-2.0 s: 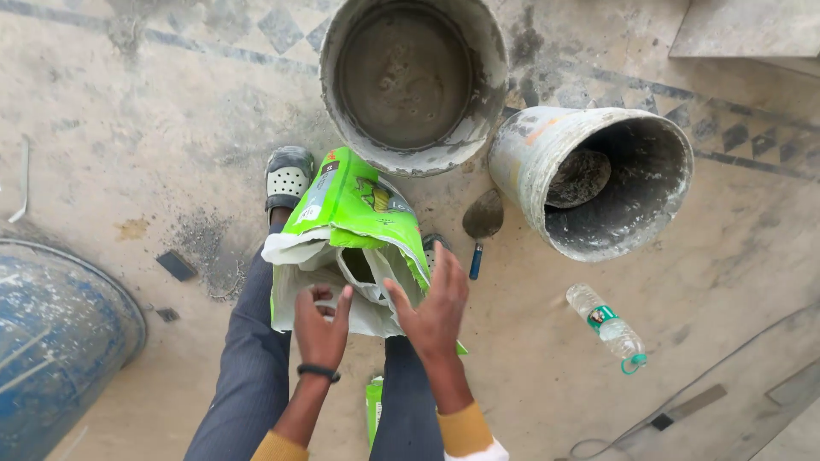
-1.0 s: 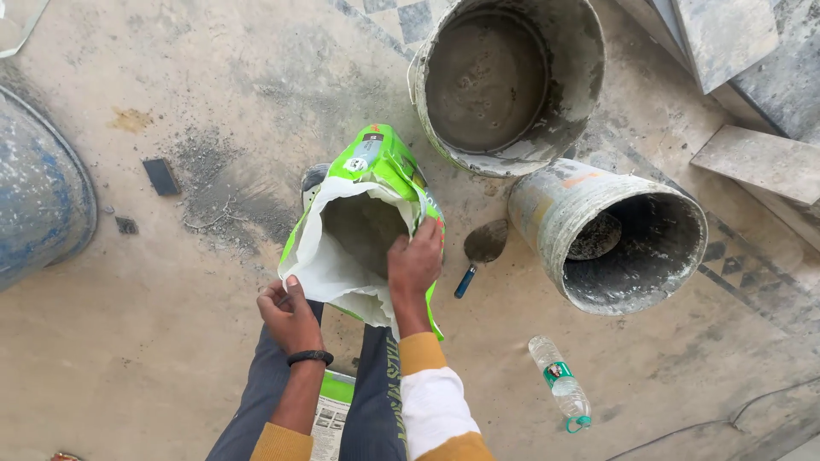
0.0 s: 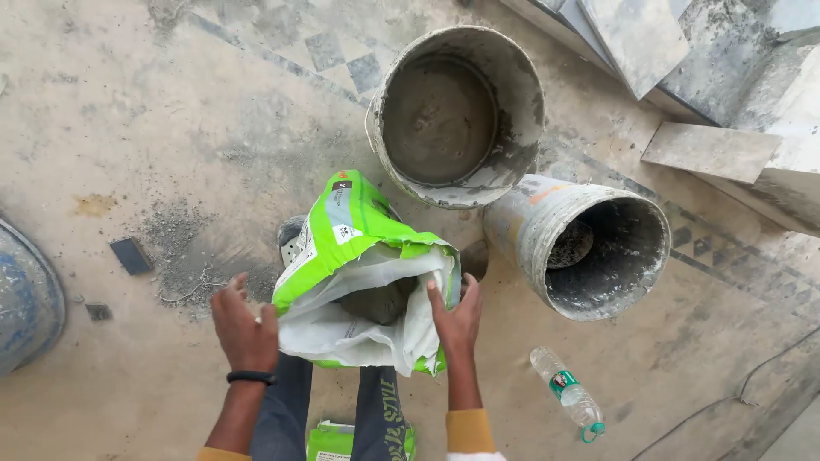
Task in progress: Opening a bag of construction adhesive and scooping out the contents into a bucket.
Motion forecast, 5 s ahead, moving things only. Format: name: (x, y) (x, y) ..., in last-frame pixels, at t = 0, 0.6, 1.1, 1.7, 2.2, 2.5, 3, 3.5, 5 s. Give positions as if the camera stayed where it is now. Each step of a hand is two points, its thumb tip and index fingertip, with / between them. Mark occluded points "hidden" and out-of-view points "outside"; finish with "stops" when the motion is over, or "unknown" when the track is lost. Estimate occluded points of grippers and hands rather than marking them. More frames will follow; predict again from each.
left hand: (279, 294)/(261, 274) (358, 216)/(349, 218) (330, 213)/(334, 190) (411, 265)/(408, 252) (406, 250)/(390, 237) (400, 247)/(391, 215) (295, 301)/(287, 296) (288, 281)/(297, 279) (353, 206)/(337, 216)
right hand: (430, 281)/(454, 274) (412, 287)/(405, 288) (441, 298)/(441, 293) (414, 378)/(427, 382) (408, 346)/(402, 333) (411, 353)/(394, 341) (407, 351)/(389, 341) (446, 307)/(440, 306) (425, 316)/(413, 310)

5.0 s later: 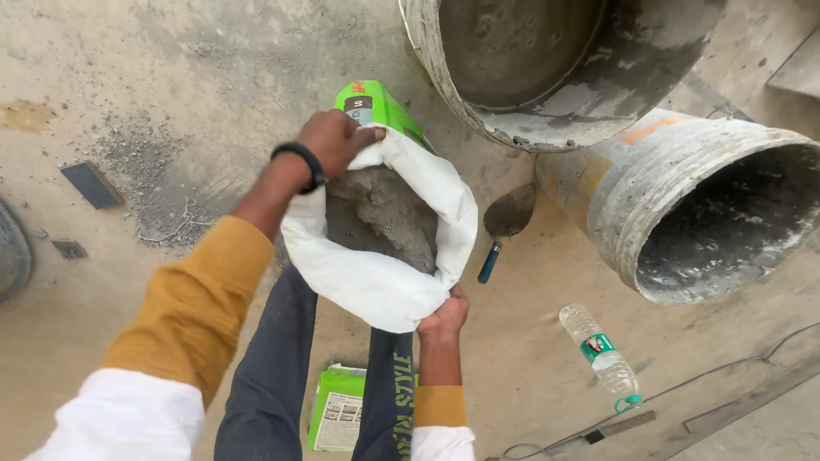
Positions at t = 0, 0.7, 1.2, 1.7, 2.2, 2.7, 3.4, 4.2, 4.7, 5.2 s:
open green and white adhesive bag: (381, 211) (381, 212) (380, 210) (381, 204) (380, 199) (383, 197) (364, 213) stops
blue-handled trowel: (506, 222) (506, 222) (506, 222) (506, 222) (506, 222) (506, 222) (506, 222) (506, 222) (500, 231) (600, 269)
left hand: (373, 132)/(350, 145) (361, 256)/(364, 262) (322, 270)/(341, 261) (318, 258)/(337, 260) (316, 191)/(311, 189) (310, 133)/(324, 164) (215, 185)/(246, 186) (371, 342)/(383, 361) (399, 362)/(394, 388) (430, 312)/(423, 337)
right hand: (458, 279)/(442, 268) (446, 312)/(442, 308) (440, 291)/(417, 273) (469, 228)/(458, 241) (447, 182)/(457, 173) (440, 144)/(429, 165) (396, 212)/(406, 180) (482, 257)/(472, 268) (483, 254)/(478, 259) (626, 326)/(655, 308)

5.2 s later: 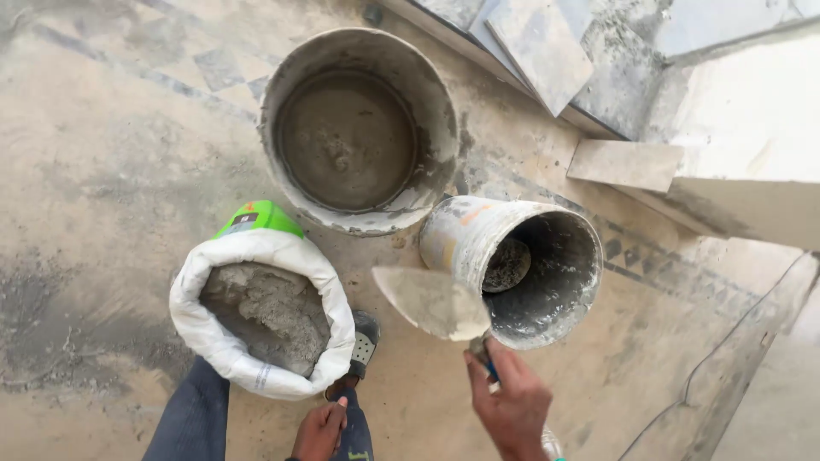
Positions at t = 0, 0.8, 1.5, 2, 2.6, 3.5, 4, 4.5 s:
blue-handled trowel: (442, 310) (345, 209) (293, 210) (306, 121) (425, 95) (414, 68) (392, 62) (338, 86)
left hand: (344, 395)/(340, 424) (342, 393)/(344, 420) (346, 394)/(348, 421) (343, 394)/(344, 422) (337, 387)/(342, 414) (334, 383)/(336, 410) stops
right hand: (470, 351)/(484, 332) (357, 254)/(382, 235) (288, 264)/(299, 249) (306, 156)/(306, 158) (440, 131)/(440, 125) (421, 110)/(427, 93) (412, 101)/(417, 80) (377, 133)/(376, 104)

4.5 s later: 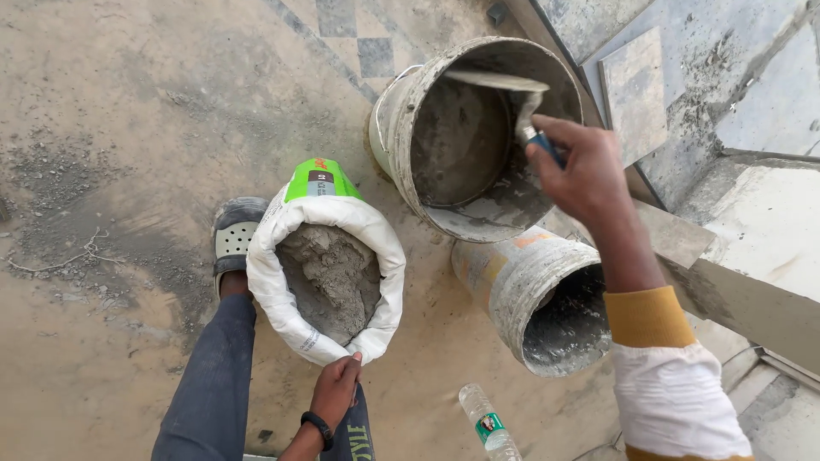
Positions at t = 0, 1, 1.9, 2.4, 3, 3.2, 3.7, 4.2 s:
blue-handled trowel: (507, 93) (544, 215) (339, 332) (320, 273) (322, 282) (342, 294) (500, 229) (524, 174)
left hand: (357, 356)/(355, 382) (350, 377)/(355, 403) (325, 450)/outside (314, 449)/outside (290, 445)/outside (294, 434)/outside (344, 428)/(349, 452) (386, 443)/outside
right hand: (535, 154)/(540, 126) (604, 243)/(590, 219) (362, 380)/(359, 377) (320, 283)/(322, 296) (330, 331)/(324, 341) (351, 346)/(348, 358) (500, 285)/(502, 281) (524, 212)/(522, 230)

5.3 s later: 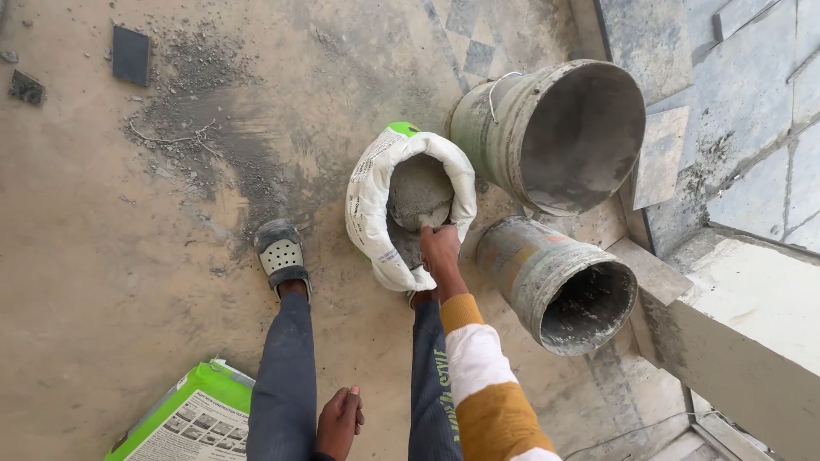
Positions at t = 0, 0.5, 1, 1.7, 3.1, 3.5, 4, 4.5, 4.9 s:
blue-handled trowel: (422, 200) (423, 199) (429, 217) (589, 184) (446, 202) (423, 222) (407, 241) (428, 234) (500, 236)
left hand: (356, 391)/(358, 413) (345, 393)/(349, 415) (369, 396)/(371, 417) (403, 382)/(402, 399) (376, 393)/(379, 414) (357, 398)/(361, 421) (352, 394)/(358, 416) (370, 389)/(375, 411) (381, 378)/(384, 397)
right hand: (423, 231)/(425, 251) (418, 214)/(413, 229) (436, 251)/(432, 263) (587, 224)/(583, 232) (476, 231)/(482, 226) (447, 245)/(455, 243) (419, 254)/(431, 257) (458, 254)/(463, 256) (538, 262)/(537, 261)

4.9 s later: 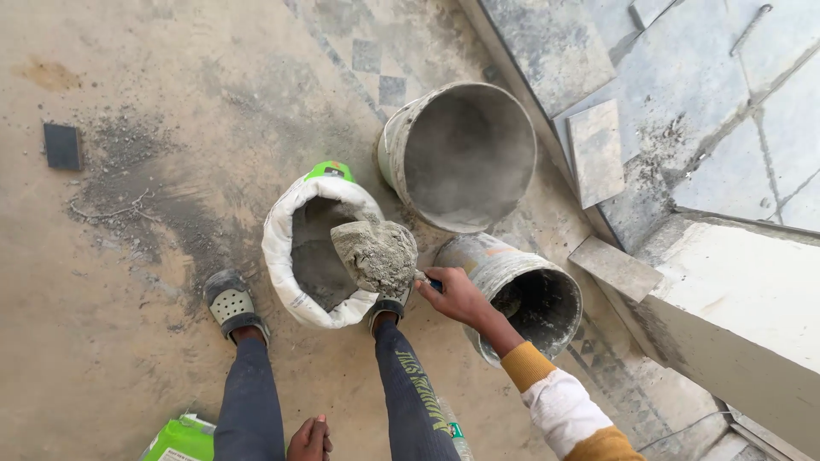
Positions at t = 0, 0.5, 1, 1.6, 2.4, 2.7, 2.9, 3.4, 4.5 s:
blue-handled trowel: (382, 260) (476, 184) (483, 168) (355, 227) (325, 258) (325, 265) (324, 271) (338, 260) (467, 170)
left hand: (323, 413)/(327, 432) (351, 411)/(355, 431) (356, 407)/(360, 427) (328, 420)/(331, 443) (273, 432)/(280, 457) (277, 429)/(286, 453) (285, 427)/(294, 451) (313, 419)/(319, 443) (355, 402)/(360, 424)
right hand: (419, 281)/(427, 278) (476, 217)/(478, 232) (478, 200)/(488, 201) (402, 245)/(408, 238) (351, 263)/(353, 261) (345, 274)/(351, 271) (348, 277)/(357, 276) (375, 279)/(381, 267) (468, 204)/(471, 217)

